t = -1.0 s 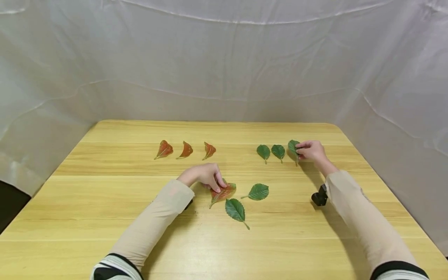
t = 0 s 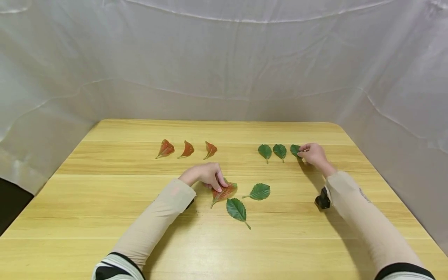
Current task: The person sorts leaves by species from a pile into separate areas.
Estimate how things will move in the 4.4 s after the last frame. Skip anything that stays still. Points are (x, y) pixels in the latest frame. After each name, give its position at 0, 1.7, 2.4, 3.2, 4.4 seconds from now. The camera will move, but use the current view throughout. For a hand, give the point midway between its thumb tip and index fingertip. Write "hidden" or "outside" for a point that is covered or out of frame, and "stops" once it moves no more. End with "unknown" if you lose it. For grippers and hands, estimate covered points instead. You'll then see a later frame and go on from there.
right hand: (300, 153) (264, 185) (262, 190) stops

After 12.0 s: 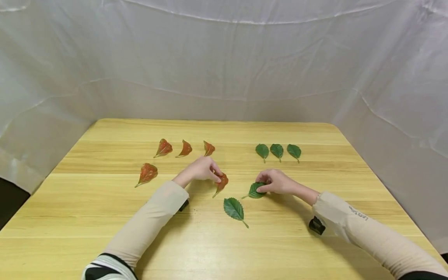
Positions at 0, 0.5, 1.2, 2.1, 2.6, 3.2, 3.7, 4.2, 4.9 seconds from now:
large serrated green leaf: (234, 208) (234, 208) (234, 208) (232, 211) (234, 209) (248, 186) (269, 172) (271, 174) (269, 176)
right hand: (258, 187) (259, 186) (250, 188) (236, 205) (238, 207) (254, 187) (275, 173) stops

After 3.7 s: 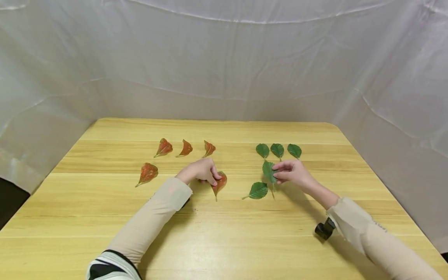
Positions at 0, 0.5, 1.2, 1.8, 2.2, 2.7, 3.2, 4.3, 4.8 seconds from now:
curled red leaf: (220, 182) (219, 182) (220, 182) (220, 182) (219, 182) (218, 183) (217, 183) (213, 195) (214, 182)
left hand: (220, 182) (220, 182) (220, 183) (220, 182) (220, 182) (220, 178) (223, 174) (214, 192) (213, 186)
right hand: (275, 173) (276, 174) (275, 175) (267, 178) (259, 188) (257, 192) stops

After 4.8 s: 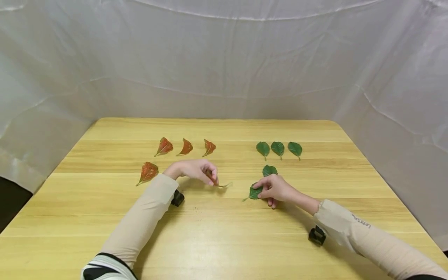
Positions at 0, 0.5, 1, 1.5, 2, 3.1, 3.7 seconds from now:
curled red leaf: (214, 180) (213, 172) (199, 168) (183, 172) (175, 174) (174, 173) hidden
left hand: (213, 184) (213, 166) (198, 165) (183, 167) (177, 168) (192, 154) (214, 168)

